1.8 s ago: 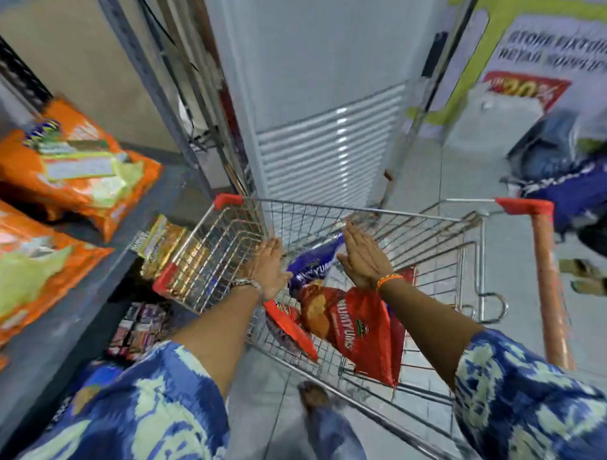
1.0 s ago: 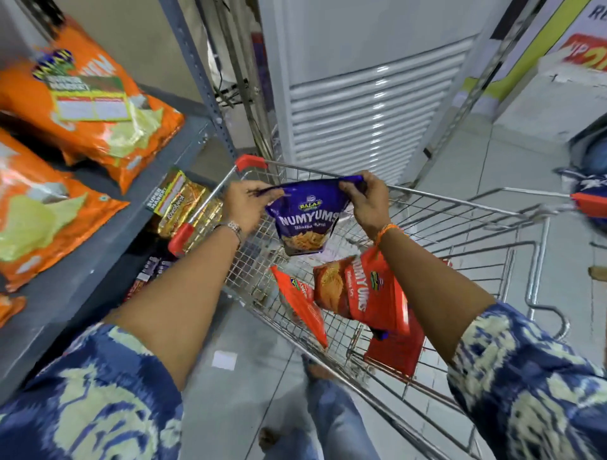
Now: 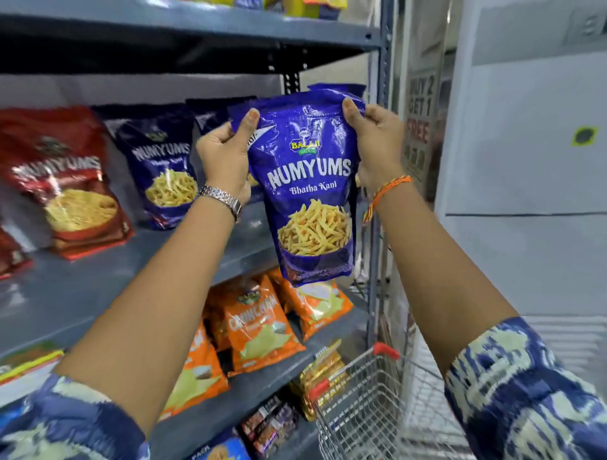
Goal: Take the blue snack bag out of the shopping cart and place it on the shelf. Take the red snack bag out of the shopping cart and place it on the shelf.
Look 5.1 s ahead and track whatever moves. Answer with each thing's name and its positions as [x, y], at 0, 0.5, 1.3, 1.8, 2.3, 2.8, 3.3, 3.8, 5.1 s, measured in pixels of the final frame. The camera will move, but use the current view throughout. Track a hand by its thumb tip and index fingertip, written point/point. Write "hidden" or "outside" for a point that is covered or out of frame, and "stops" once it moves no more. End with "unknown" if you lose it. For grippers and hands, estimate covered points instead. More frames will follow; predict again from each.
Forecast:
blue Numyums snack bag: [307, 188] [239, 159] [241, 162] [239, 157] stops
red Numyums snack bag: outside outside outside outside outside outside [391, 419] [329, 295] [22, 191]
left hand: [261, 119]/[251, 137] [193, 87]/[180, 114] [191, 107]/[180, 112] [300, 222]/[292, 202] outside/[402, 430] outside [362, 388]/[361, 379] [295, 248]/[293, 246] outside
right hand: [339, 109]/[340, 116] [261, 83]/[263, 93] [256, 91]/[281, 92] [339, 220]/[357, 196] outside outside [428, 405]/[432, 411] [370, 238]/[368, 239] [51, 107]/[59, 113]

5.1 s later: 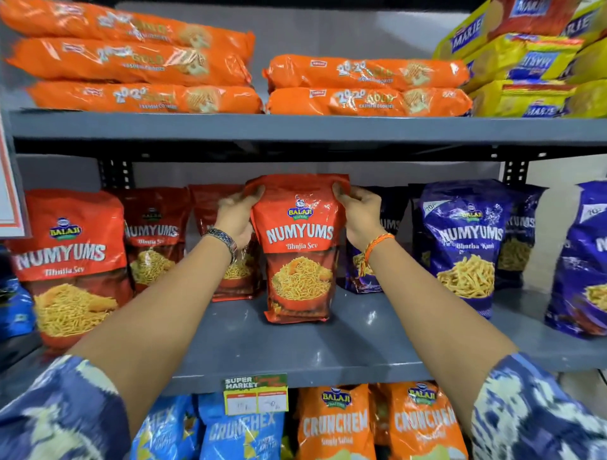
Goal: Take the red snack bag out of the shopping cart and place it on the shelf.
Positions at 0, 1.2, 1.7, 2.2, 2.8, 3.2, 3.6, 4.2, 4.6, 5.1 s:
red Numyums snack bag: [300, 248] [310, 257] stops
red Numyums snack bag: outside outside outside outside outside outside outside [378, 329] [238, 269] [209, 263]
left hand: [267, 193]/[262, 190] [450, 323]/[427, 291] outside outside outside outside outside/[546, 459] [298, 239]/[298, 220] [171, 190]/[172, 180] [147, 198]/[147, 187]
right hand: [331, 191]/[332, 194] [558, 357]/[573, 326] outside outside outside outside outside [435, 241]/[439, 238] [288, 196]/[289, 196] [254, 201]/[260, 201]

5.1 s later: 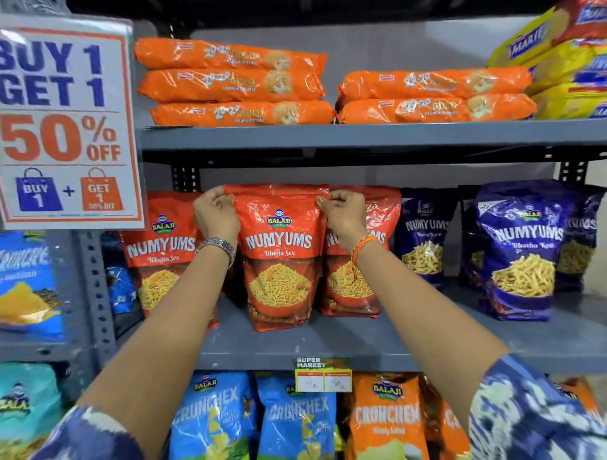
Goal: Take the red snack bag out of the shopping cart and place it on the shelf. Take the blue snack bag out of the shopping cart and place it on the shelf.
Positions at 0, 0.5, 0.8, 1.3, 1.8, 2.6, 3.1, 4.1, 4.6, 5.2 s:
blue Numyums snack bag: hidden hidden hidden hidden hidden hidden outside outside [557, 264] [448, 254]
left hand: [228, 199]/[227, 190] [270, 273]/[242, 258] [267, 285]/[249, 283] [286, 310]/[259, 296] outside outside outside outside [496, 268]/[496, 260] [413, 239]/[407, 237]
right hand: [317, 201]/[323, 202] [294, 282]/[306, 272] [284, 283]/[297, 276] [325, 293]/[341, 281] outside unknown

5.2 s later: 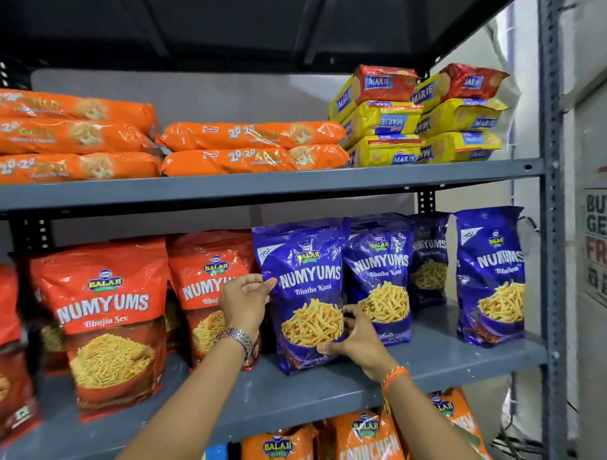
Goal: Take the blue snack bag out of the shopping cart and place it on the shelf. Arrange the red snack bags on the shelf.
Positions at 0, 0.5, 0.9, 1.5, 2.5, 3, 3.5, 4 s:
blue Numyums snack bag: [379, 279] [379, 279] [381, 278] [409, 283] [395, 292] stops
red Numyums snack bag: [209, 294] [209, 294] [209, 294] [209, 294] [225, 296] [221, 307] stops
red Numyums snack bag: [107, 324] [107, 324] [107, 324] [107, 324] [113, 313] [100, 319] [97, 322] [101, 327]
blue Numyums snack bag: [305, 294] [306, 296] [309, 295] [321, 298] stops
red Numyums snack bag: [11, 351] [11, 351] [11, 351] [11, 351] [11, 351] [11, 351] [11, 351] [2, 339]
left hand: [274, 281]/[267, 281] [286, 307]/[264, 296] [324, 352]/[289, 327] [335, 359]/[301, 336] [156, 382]/[56, 350] [136, 402]/[49, 348] [134, 406]/[45, 351] [35, 402]/outside
right hand: [315, 353]/[336, 314] [333, 342]/[360, 315] [355, 328]/[416, 297] [385, 341]/[434, 313] [183, 371]/[255, 317] [179, 382]/[245, 325] [173, 386]/[246, 324] [172, 397]/[245, 328]

